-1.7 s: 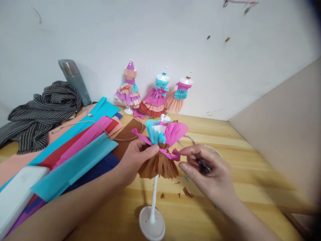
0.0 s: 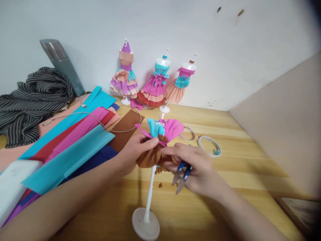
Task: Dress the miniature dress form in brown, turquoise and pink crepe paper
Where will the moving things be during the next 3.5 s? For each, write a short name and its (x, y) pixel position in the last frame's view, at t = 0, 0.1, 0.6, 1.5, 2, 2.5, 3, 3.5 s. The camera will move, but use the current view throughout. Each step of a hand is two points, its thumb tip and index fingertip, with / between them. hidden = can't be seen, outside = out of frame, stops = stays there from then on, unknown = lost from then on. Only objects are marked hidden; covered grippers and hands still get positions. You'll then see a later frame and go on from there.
blue-handled thread snips: (183, 173) (175, 177) (171, 181) (188, 154) (186, 154) (186, 153) (182, 162) (185, 153)
narrow pink crepe paper strip: (160, 142) (160, 143) (160, 144) (161, 143) (160, 144) (162, 146) (162, 152) (163, 150)
left hand: (164, 141)/(165, 143) (165, 141)/(164, 144) (164, 147)/(163, 144) (164, 153)/(166, 143) (166, 154)/(167, 144) (166, 153)/(167, 143) (167, 154)/(170, 144) (168, 154)/(169, 143)
right hand: (169, 159)/(163, 155) (164, 163)/(156, 154) (162, 165)/(154, 159) (172, 146)/(174, 154) (171, 147)/(172, 152) (167, 148)/(172, 156) (164, 160)/(166, 161) (181, 159)/(173, 148)

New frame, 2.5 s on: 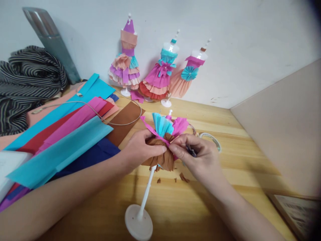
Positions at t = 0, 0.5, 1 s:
blue-handled thread snips: (191, 151) (187, 160) (191, 150)
right hand: (170, 144)/(174, 153) (167, 157)/(169, 158) (186, 156)/(178, 145)

